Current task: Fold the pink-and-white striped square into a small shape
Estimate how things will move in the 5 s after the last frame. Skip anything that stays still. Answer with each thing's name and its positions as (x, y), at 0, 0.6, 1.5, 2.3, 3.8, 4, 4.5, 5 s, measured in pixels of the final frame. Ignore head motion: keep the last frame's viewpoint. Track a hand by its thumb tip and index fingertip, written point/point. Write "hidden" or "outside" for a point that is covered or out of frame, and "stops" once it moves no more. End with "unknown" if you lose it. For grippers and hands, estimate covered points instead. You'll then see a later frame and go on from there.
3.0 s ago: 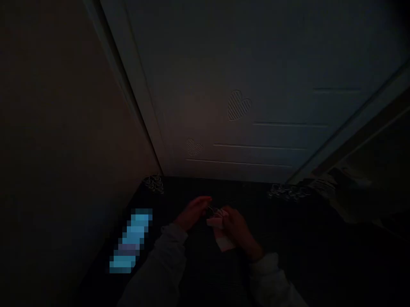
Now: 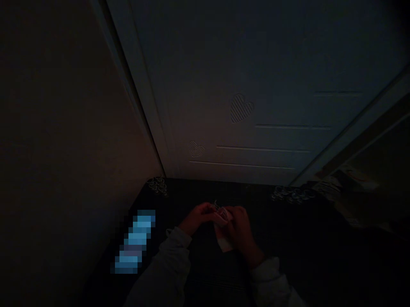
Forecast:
left hand: (217, 216)/(217, 212) (218, 218)/(219, 215) (211, 206)/(214, 205) (212, 209)/(214, 206) stops

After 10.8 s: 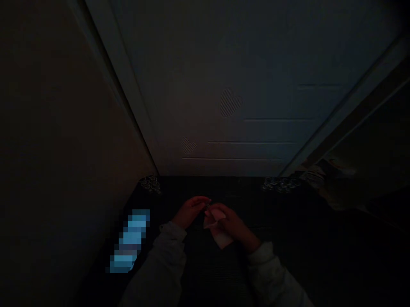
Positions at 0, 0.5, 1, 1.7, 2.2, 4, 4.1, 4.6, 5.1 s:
pink-and-white striped cloth: (218, 229) (217, 228) (217, 226) (217, 226) (217, 225) hidden (218, 223) (224, 216) (220, 214)
left hand: (205, 205)/(208, 200) (203, 199)/(206, 197) (205, 201)/(206, 200) (205, 202)/(207, 199) (205, 203)/(207, 198) (201, 201)/(201, 198) (197, 198)/(197, 195) (197, 205)/(200, 202) (203, 205)/(204, 193)

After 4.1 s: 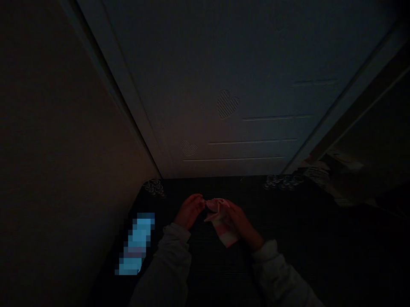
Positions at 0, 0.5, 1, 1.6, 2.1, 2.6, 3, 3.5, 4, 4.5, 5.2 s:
pink-and-white striped cloth: (222, 223) (228, 215) (224, 214) (225, 218) (224, 218) (221, 211) (221, 208) (219, 211) (217, 211) (224, 207) (215, 213)
small shiny metal object: (205, 205) (210, 215) (212, 205) (216, 207) hidden hidden hidden hidden hidden (202, 199) hidden
left hand: (200, 199)/(201, 196) (201, 206)/(203, 202) (206, 206)/(207, 194) (212, 219)/(212, 195) (212, 208)/(214, 207) (206, 203)/(207, 201) (200, 198)/(200, 198) (199, 199)/(199, 198) (195, 198)/(194, 197) (200, 202)/(199, 200) (208, 207)/(208, 207)
right hand: (223, 203)/(215, 202) (232, 197)/(233, 199) (231, 200)/(232, 202) (231, 201)/(229, 201) (229, 201)/(231, 204) (234, 199)/(230, 197) (236, 202)/(238, 193) (234, 200)/(239, 201) (238, 201)/(237, 196) (242, 196)/(239, 194) (220, 209)/(219, 211)

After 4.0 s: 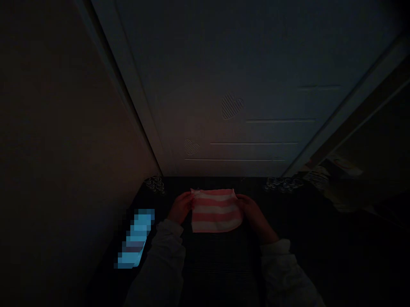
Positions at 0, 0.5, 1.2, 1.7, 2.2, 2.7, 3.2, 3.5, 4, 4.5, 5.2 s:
pink-and-white striped cloth: (215, 210) (222, 206) (213, 212) (212, 213) (212, 210) (212, 213) (220, 213) (212, 213) (212, 215) (215, 222) (222, 219)
small shiny metal object: hidden (201, 197) hidden hidden hidden hidden hidden hidden hidden hidden (213, 206)
left hand: (194, 196)/(194, 195) (200, 200)/(198, 198) (207, 205)/(206, 205) (204, 201)/(203, 201) (209, 210)/(209, 207) (207, 205)/(208, 206) (204, 204)/(204, 205) (205, 203)/(206, 204) (206, 205)/(207, 205) (210, 208)/(210, 207) (212, 212)/(213, 209)
right hand: (235, 201)/(235, 196) (240, 196)/(237, 194) (218, 208)/(217, 210) (219, 216)/(214, 219) (214, 209)/(214, 202) (215, 211)/(214, 201) (235, 196)/(232, 195) (217, 209)/(213, 216) (220, 206)/(214, 201) (217, 205)/(213, 208) (227, 199)/(220, 203)

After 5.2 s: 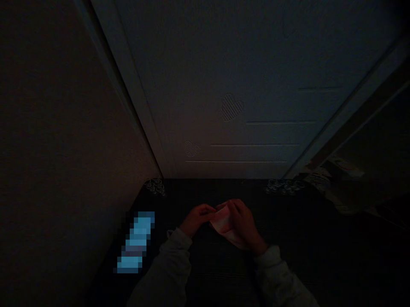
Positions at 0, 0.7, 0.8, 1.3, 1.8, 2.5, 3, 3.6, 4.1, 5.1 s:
pink-and-white striped cloth: (225, 223) (220, 221) (220, 225) (218, 231) (219, 229) (219, 230) (219, 230) (219, 231) (220, 230) (221, 228)
left hand: (216, 216)/(216, 212) (215, 215)/(215, 213) (214, 214)/(215, 213) (212, 211)/(213, 207) (213, 211)/(215, 206) (214, 210)/(216, 209) (214, 209)/(216, 208) (214, 214)/(215, 207) (213, 212)/(213, 206) (212, 208)/(211, 200)
right hand: (231, 202)/(224, 206) (224, 209)/(218, 204) (222, 210)/(218, 206) (217, 216)/(217, 217) (226, 207)/(223, 214) (223, 209)/(223, 216) (220, 212)/(220, 214) (220, 212)/(219, 213) (222, 210)/(220, 209) (225, 205)/(225, 205)

